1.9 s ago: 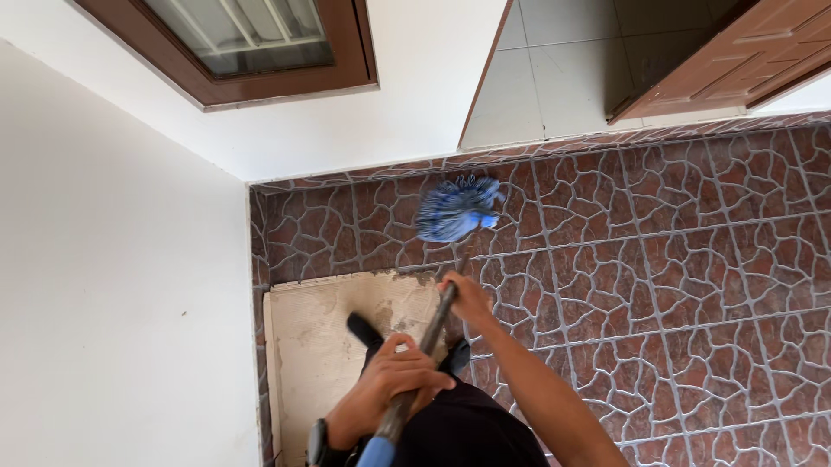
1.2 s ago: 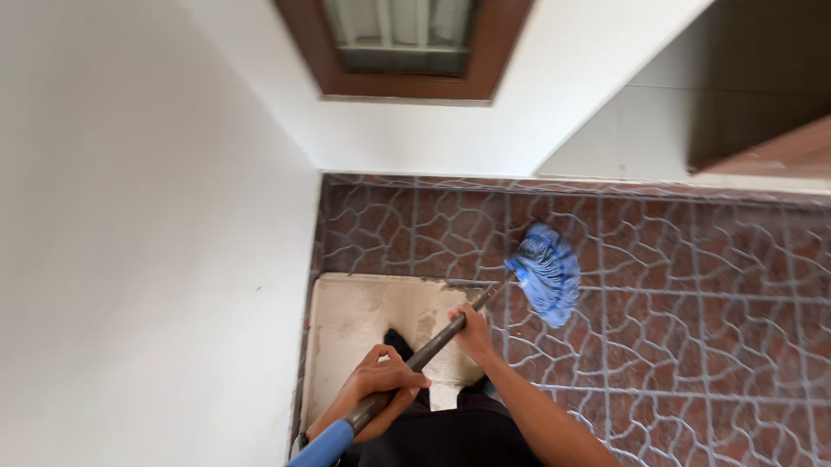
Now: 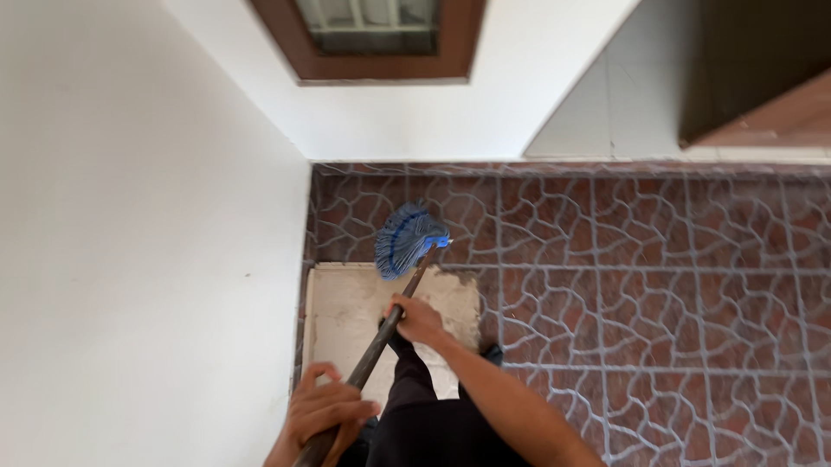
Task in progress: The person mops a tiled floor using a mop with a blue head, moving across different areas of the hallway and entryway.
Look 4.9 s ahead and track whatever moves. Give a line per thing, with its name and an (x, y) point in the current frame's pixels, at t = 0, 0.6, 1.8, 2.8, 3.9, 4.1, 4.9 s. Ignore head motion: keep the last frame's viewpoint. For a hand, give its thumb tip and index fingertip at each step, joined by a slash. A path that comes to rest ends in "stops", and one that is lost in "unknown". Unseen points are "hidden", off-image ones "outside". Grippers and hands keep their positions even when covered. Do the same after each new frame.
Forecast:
mop with blue head: (390, 324) (523, 284) (334, 281) (531, 241) (396, 265) (420, 245) (588, 192)
left hand: (371, 406)/(376, 405) (523, 351)/(524, 348) (332, 344)/(337, 333) (522, 262)/(524, 259) (374, 294)/(368, 289) (419, 266)/(413, 262) (594, 193)/(594, 187)
right hand: (390, 315)/(391, 312) (507, 275)/(511, 275) (338, 279)/(343, 274) (520, 241)/(529, 242) (381, 279)/(389, 274) (404, 261)/(410, 257) (567, 201)/(574, 198)

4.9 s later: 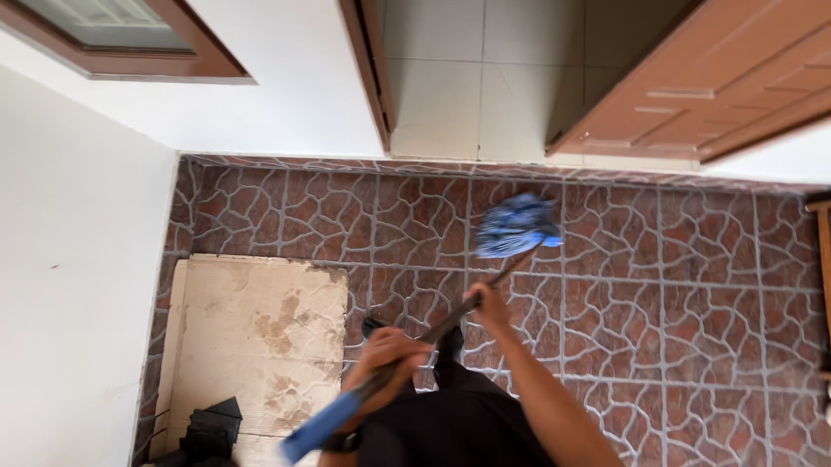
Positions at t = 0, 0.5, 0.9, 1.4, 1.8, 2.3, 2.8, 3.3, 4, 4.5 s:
mop with blue head: (461, 310) (489, 320) (366, 308) (260, 345) (357, 320) (510, 298) (504, 315) (392, 354) (519, 396) (671, 369)
left hand: (423, 361)/(428, 349) (458, 355)/(464, 351) (303, 372)/(311, 365) (218, 440)/(215, 432) (323, 410)/(320, 398) (498, 351)/(500, 344) (480, 367)/(487, 362) (384, 461)/(389, 450) outside (692, 432)/(698, 426)
right hand: (461, 292)/(470, 289) (491, 299)/(497, 303) (380, 285)/(387, 285) (272, 333)/(287, 325) (361, 315)/(362, 306) (502, 285)/(510, 285) (498, 295)/(507, 298) (379, 334)/(389, 330) (490, 383)/(493, 374) (642, 353)/(639, 341)

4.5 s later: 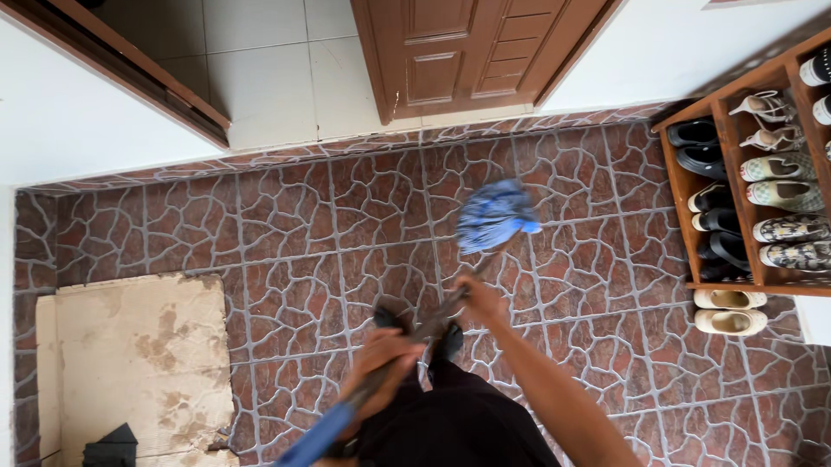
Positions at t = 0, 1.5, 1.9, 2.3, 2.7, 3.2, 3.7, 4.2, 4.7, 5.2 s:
mop with blue head: (451, 304) (334, 251) (453, 222) (535, 228) (501, 241) (381, 247) (392, 243) (509, 209) (608, 192) (522, 252)
left hand: (413, 358)/(418, 351) (326, 303)/(322, 294) (480, 271)/(482, 262) (540, 259)/(540, 254) (501, 278)/(508, 274) (391, 288)/(398, 277) (395, 279)/(387, 276) (533, 248)/(535, 244) (638, 214)/(641, 210) (537, 294)/(545, 285)
right hand: (459, 295)/(455, 284) (331, 259)/(346, 255) (440, 229)/(451, 228) (523, 228)/(531, 227) (487, 239)/(493, 237) (373, 253)/(378, 250) (381, 259)/(389, 254) (486, 221)/(489, 217) (586, 193)/(593, 186) (503, 244)/(506, 236)

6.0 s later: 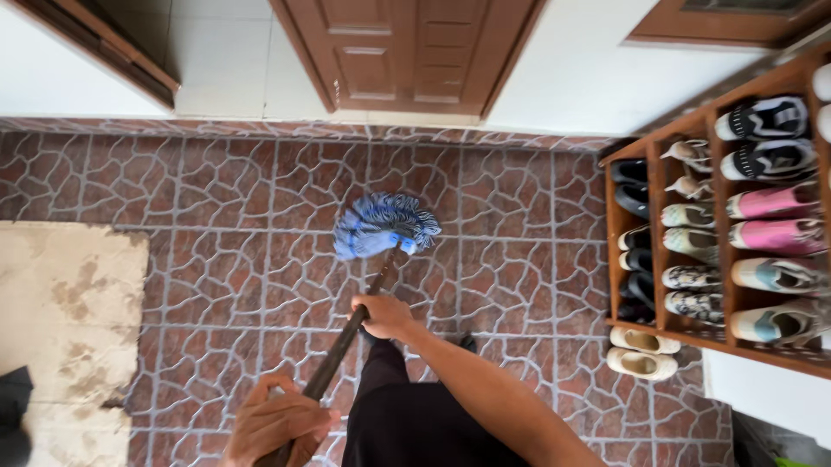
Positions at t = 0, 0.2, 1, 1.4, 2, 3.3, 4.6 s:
mop with blue head: (355, 323) (410, 327) (542, 335) (412, 353) (297, 427) (526, 403) (430, 466)
left hand: (325, 423)/(325, 414) (403, 429)/(403, 422) (537, 406)/(543, 397) (378, 447)/(387, 442) outside outside outside
right hand: (349, 317)/(356, 312) (400, 315)/(407, 310) (527, 314)/(531, 301) (416, 324)/(422, 312) (303, 401)/(315, 393) (514, 365)/(518, 356) (426, 437)/(425, 426)

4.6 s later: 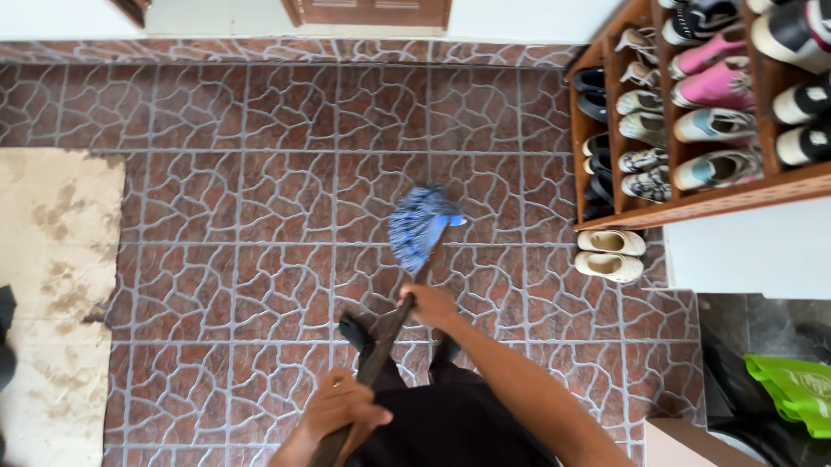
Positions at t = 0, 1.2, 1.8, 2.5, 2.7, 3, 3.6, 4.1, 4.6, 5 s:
mop with blue head: (401, 313) (328, 328) (304, 389) (506, 321) (494, 322) (431, 332) (249, 393) (292, 444) (477, 414) (486, 423)
left hand: (379, 417)/(378, 421) (278, 433)/(286, 424) outside (501, 410)/(508, 384) (476, 408)/(487, 387) (393, 428)/(405, 416) outside outside outside outside
right hand: (403, 310)/(402, 301) (347, 305)/(352, 292) (311, 371)/(314, 366) (503, 301)/(503, 292) (495, 309)/(494, 292) (435, 307)/(443, 290) (270, 371)/(278, 356) (292, 422)/(301, 415) (472, 374)/(474, 362) (477, 379)/(486, 363)

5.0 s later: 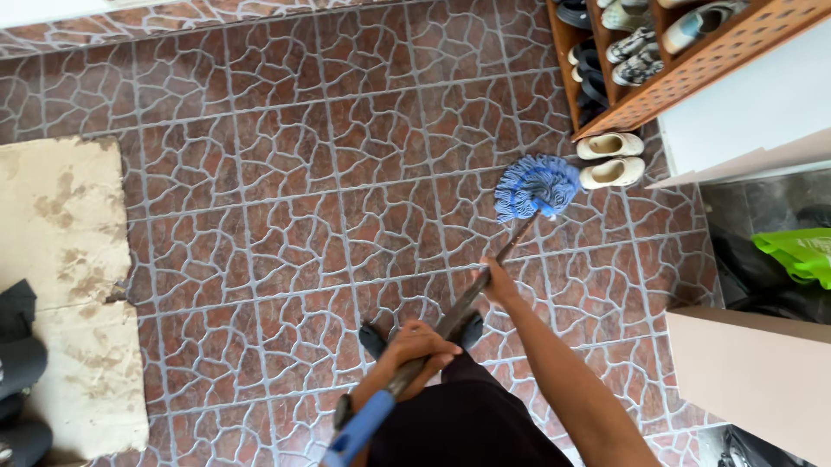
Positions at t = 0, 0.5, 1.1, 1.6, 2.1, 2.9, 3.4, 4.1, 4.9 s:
mop with blue head: (475, 288) (306, 316) (302, 352) (454, 294) (429, 301) (283, 316) (420, 291) (470, 285) (498, 311)
left hand: (449, 359)/(455, 353) (242, 423)/(247, 416) outside (411, 361)/(417, 358) (377, 367)/(387, 366) (183, 397)/(182, 390) (349, 347)/(340, 343) (442, 333)/(450, 336) (465, 324)/(477, 325)
right hand: (469, 269)/(476, 254) (317, 297)/(325, 285) (324, 344)/(316, 335) (457, 288)/(455, 279) (424, 290)/(436, 291) (287, 322)/(294, 314) (418, 293)/(420, 280) (447, 273)/(458, 272) (477, 305)/(480, 295)

